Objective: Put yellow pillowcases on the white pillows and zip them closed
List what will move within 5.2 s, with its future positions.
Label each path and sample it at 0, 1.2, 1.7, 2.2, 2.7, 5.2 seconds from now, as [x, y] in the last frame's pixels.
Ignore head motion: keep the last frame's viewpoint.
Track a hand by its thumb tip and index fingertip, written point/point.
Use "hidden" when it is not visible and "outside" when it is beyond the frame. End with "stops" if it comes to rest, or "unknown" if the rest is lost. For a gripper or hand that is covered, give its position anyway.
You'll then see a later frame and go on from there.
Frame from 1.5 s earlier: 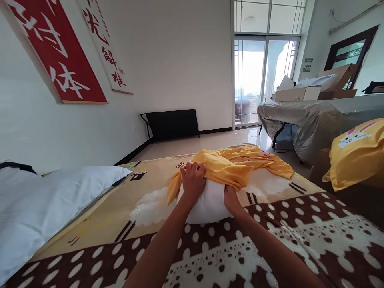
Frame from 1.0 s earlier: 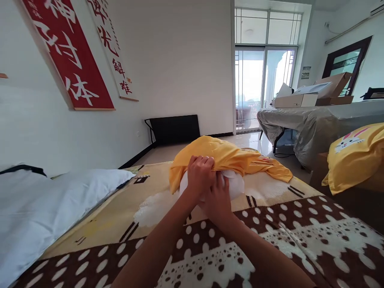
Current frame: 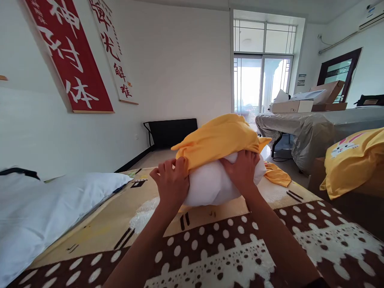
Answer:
white pillow: [217, 179] [229, 170] [237, 181] [217, 192] [198, 196] [199, 208]
yellow rabbit-print pillowcase: [216, 139] [235, 136] [222, 154] [194, 226] [188, 238] [204, 235]
left hand: [180, 169]/[183, 159] [201, 135]/[210, 118] [193, 188]/[191, 176] unknown
right hand: [224, 156]/[237, 149] [204, 147]/[204, 137] [246, 156]/[246, 148] [236, 184]/[242, 189] [238, 221]/[241, 222] [265, 201]/[267, 212]

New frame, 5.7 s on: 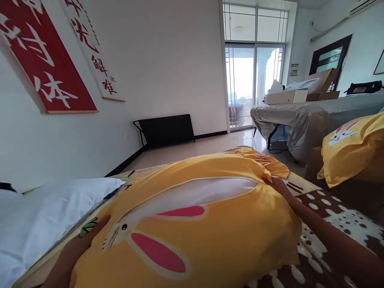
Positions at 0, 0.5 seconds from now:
white pillow: [197, 193] [204, 208]
yellow rabbit-print pillowcase: [195, 228] [209, 234]
right hand: [257, 180]/[261, 187] [270, 195]/[272, 201]

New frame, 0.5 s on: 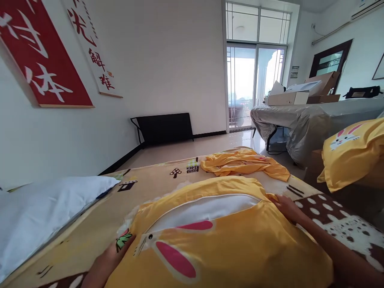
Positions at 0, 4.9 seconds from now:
yellow rabbit-print pillowcase: [207, 238] [147, 235]
right hand: [271, 198]/[273, 204] [280, 169]/[274, 155]

